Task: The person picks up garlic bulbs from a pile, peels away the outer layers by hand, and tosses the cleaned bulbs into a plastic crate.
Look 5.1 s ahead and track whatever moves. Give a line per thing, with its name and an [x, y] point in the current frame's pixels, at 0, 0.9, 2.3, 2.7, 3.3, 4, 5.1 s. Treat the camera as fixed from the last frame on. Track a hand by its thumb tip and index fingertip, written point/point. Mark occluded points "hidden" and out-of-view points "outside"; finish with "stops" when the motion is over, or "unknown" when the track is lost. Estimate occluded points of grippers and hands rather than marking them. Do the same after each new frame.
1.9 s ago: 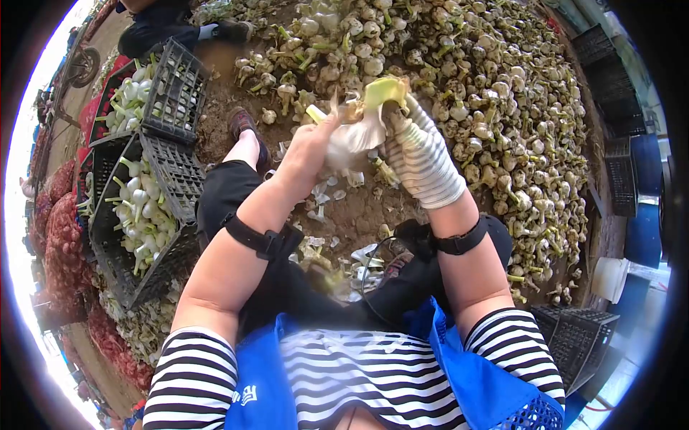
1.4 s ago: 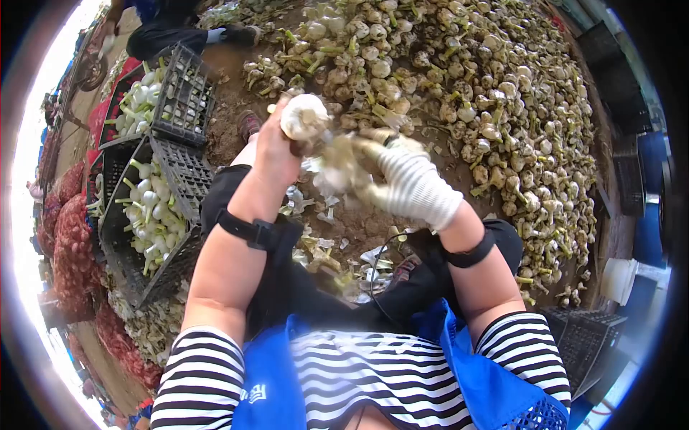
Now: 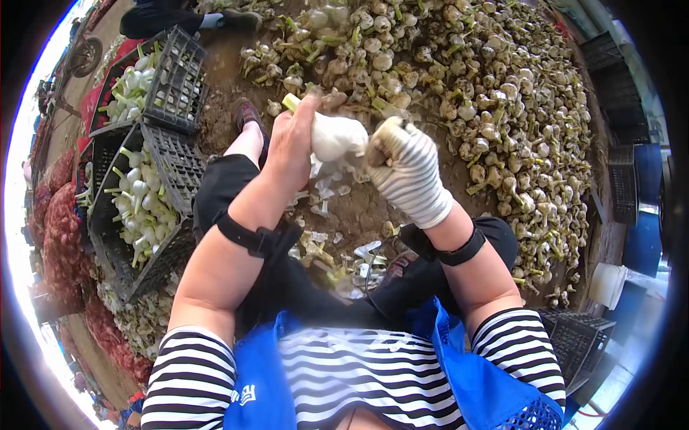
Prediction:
garlic bulb: [335, 137] [265, 97] hidden hidden hidden hidden hidden
garlic bulb: hidden hidden [293, 119] [325, 141] [336, 151] [339, 148] [344, 123]
left hand: [326, 107]/[342, 110] [254, 81]/[270, 76] [306, 130]/[276, 84] [311, 112]/[333, 111] [327, 121]/[343, 120] [335, 119]/[345, 123] [356, 141]/[349, 103]
right hand: [359, 156]/[368, 145] [334, 186]/[326, 177] [298, 90]/[298, 91] [399, 91]/[395, 71] [358, 156]/[345, 116] [367, 155]/[351, 112] [369, 115]/[363, 110]

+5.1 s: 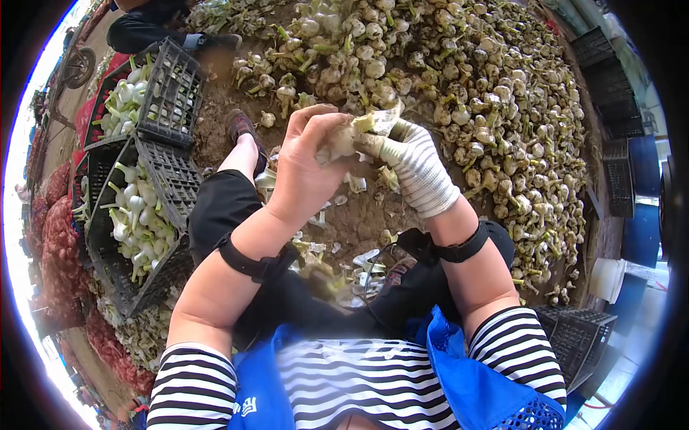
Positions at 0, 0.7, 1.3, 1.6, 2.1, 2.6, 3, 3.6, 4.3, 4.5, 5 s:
garlic bulb: [340, 140] [348, 128] [332, 138] [329, 151] [317, 139] [133, 129] hidden hidden hidden hidden hidden
garlic bulb: hidden hidden hidden hidden hidden hidden hidden [328, 143] [332, 135] [338, 144] [348, 125]
left hand: [353, 156]/[345, 119] [336, 138]/[347, 112] [346, 141]/[324, 108] [311, 122]/[336, 127] [301, 113]/[330, 117] [118, 148]/[147, 114] [173, 104]/[191, 96] [336, 168]/[334, 120] [338, 154]/[340, 117] [353, 162]/[343, 128] [342, 120]/[346, 116]
right hand: [366, 131]/[359, 125] [392, 117]/[361, 106] [357, 148]/[342, 136] [403, 115]/[384, 102] [345, 166]/[354, 134] [347, 153]/[346, 147] [266, 171]/[264, 158] [346, 134]/[347, 123] [372, 140]/[371, 91] [362, 162]/[347, 113] [383, 112]/[391, 98]

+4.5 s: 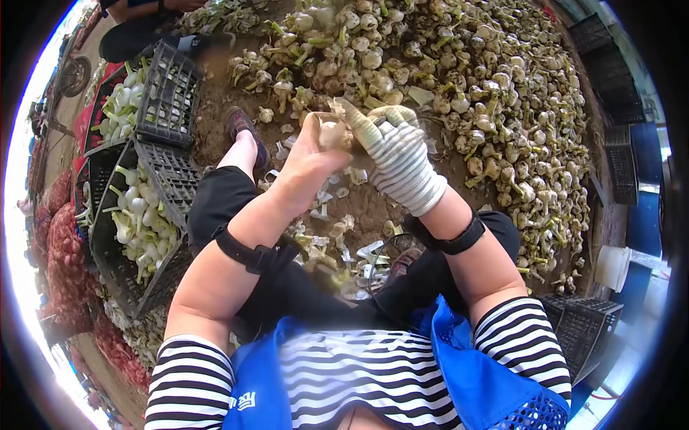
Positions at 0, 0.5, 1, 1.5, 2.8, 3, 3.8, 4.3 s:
garlic bulb: [334, 134] [343, 115] [352, 124] [351, 116] [302, 116] [308, 120] [247, 114] [147, 132]
left hand: [350, 151]/[338, 118] [336, 110]/[341, 106] [323, 99]/[371, 130] [358, 133]/[339, 93] [278, 98]/[314, 93] [288, 98]/[328, 92] [236, 113]/[257, 98] [138, 142]/[158, 115]
right hand: [360, 152]/[341, 102] [377, 99]/[385, 86] [378, 120]/[366, 104] [377, 120]/[363, 117] [394, 66]/[374, 73] [325, 135]/[332, 134] [293, 122]/[295, 73] [323, 86]/[322, 81]

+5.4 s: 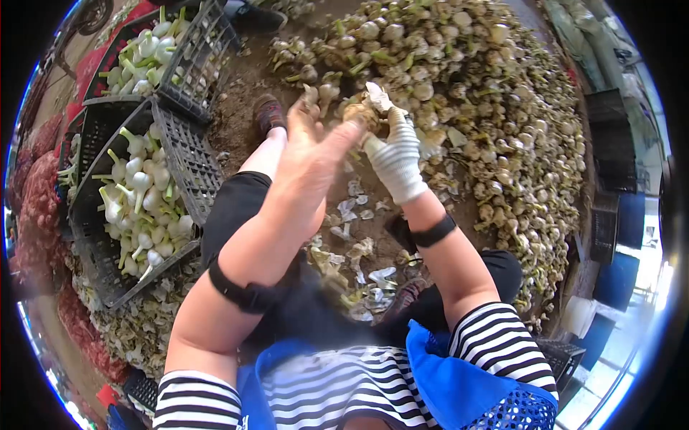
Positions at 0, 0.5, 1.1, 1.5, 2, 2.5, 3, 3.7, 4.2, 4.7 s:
garlic bulb: [360, 115] [435, 203] [443, 194] [457, 176] [454, 173] [455, 187] [449, 198] [462, 193] [464, 165] [461, 184]
left hand: [352, 111]/[328, 90] [444, 229]/[449, 175] [446, 221]/[445, 178] [465, 192]/[446, 157] [442, 157]/[436, 157] [460, 212]/[455, 158] [460, 215]/[448, 170] [458, 163]/[467, 170] [455, 147]/[450, 154] [456, 187]/[468, 163]
right hand: [354, 129]/[369, 97] [463, 184]/[473, 152] [454, 207]/[467, 165] [507, 178]/[490, 148] [482, 164]/[481, 152] [493, 160]/[505, 140] [467, 194]/[457, 179] [488, 182]/[476, 170] [483, 161]/[473, 148] [476, 194]/[474, 186]

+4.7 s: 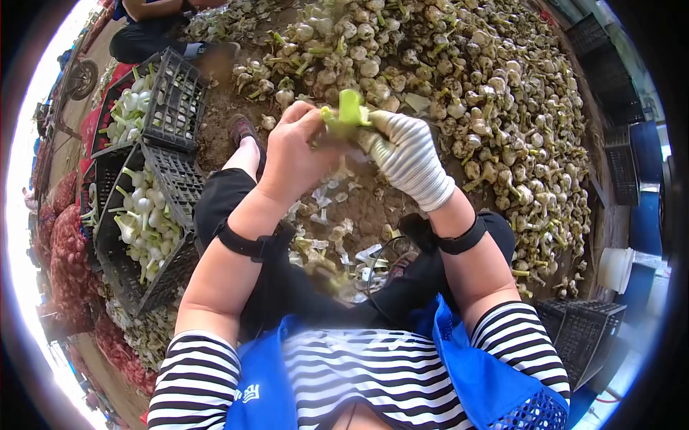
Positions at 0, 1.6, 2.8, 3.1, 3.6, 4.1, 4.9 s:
garlic bulb: hidden hidden [283, 115] [333, 139] [351, 129] [335, 137] [345, 113]
left hand: [335, 132]/[336, 105] [306, 121]/[317, 114] [277, 121]/[283, 107] [341, 168]/[324, 107] [355, 148]/[347, 110] [352, 161]/[343, 123] [341, 121]/[329, 98]
right hand: [360, 131]/[359, 125] [364, 122]/[371, 93] [299, 135]/[304, 104] [375, 110]/[382, 75] [374, 143]/[366, 97] [362, 150]/[350, 107] [372, 98]/[362, 88]

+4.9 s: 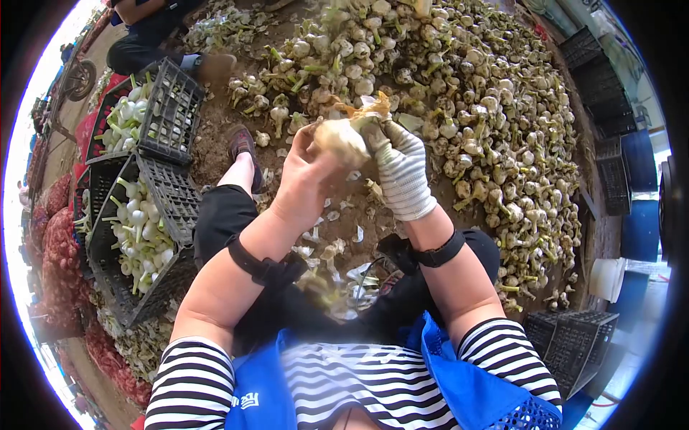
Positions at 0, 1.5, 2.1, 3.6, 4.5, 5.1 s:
garlic bulb: [340, 141] [261, 134] [293, 152] hidden hidden hidden
heap of loose garlic skins: [336, 254] [336, 254] [336, 254] [336, 254] [269, 229] [282, 252]
left hand: [336, 150]/[326, 125] [245, 116]/[267, 109] [279, 120]/[298, 129] [231, 109]/[238, 101] [174, 129]/[186, 116] [168, 130]/[174, 122]
right hand: [368, 127]/[358, 116] [348, 184]/[348, 134] [324, 168]/[339, 144] [373, 169]/[385, 148] [261, 165]/[267, 144] [237, 250]/[237, 245]

